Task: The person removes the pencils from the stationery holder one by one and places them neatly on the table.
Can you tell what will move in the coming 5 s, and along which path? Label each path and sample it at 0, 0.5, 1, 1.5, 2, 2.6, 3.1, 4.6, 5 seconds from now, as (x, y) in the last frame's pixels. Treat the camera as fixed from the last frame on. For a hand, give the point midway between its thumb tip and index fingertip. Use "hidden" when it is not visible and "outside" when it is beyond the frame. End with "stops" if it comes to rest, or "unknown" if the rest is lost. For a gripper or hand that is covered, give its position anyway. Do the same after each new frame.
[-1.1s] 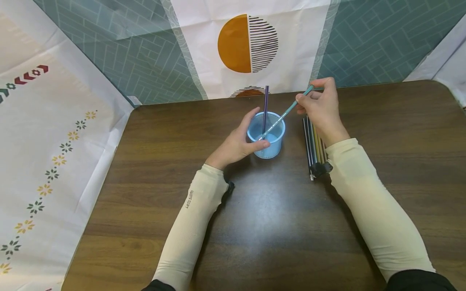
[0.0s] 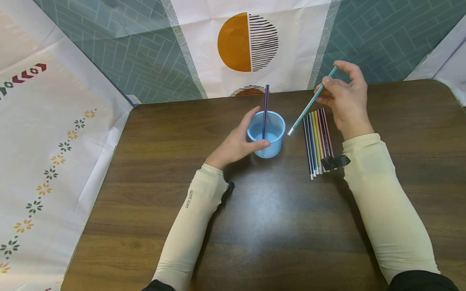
teal pencil: (312, 101) (323, 98) (336, 94) (349, 109) (344, 129) (340, 131) (338, 134) (332, 136) (332, 137)
right hand: (328, 70) (338, 68) (350, 69) (357, 77) (344, 97) (340, 102) (334, 108) (325, 111) (324, 111)

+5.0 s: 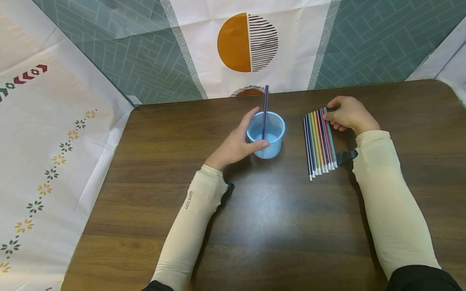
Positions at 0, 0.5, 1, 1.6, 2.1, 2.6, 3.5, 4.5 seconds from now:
purple and white striped pencil: (265, 112) (265, 112) (265, 112) (265, 112) (267, 115) (270, 116) (276, 118) (275, 118)
right hand: (325, 111) (324, 111) (319, 94) (276, 99) (268, 110) (270, 110) (277, 111) (275, 111)

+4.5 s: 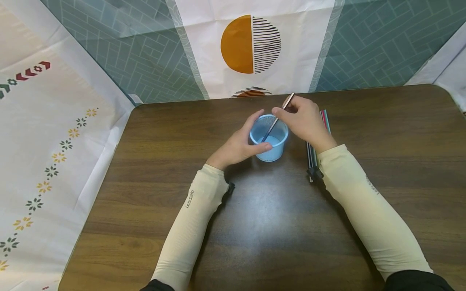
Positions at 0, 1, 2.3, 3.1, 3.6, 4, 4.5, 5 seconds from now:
purple and white striped pencil: (277, 119) (285, 113) (301, 103) (328, 91) (364, 86) (366, 105) (351, 125) (346, 133)
right hand: (278, 112) (288, 86) (315, 70) (351, 56) (388, 47) (370, 68) (352, 91) (344, 102)

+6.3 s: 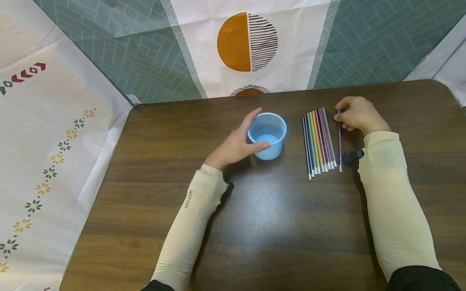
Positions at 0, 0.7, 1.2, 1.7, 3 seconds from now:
purple and white striped pencil: (340, 141) (339, 141) (339, 140) (335, 135) (332, 135)
right hand: (334, 113) (338, 123) (338, 131) (334, 126) (331, 126)

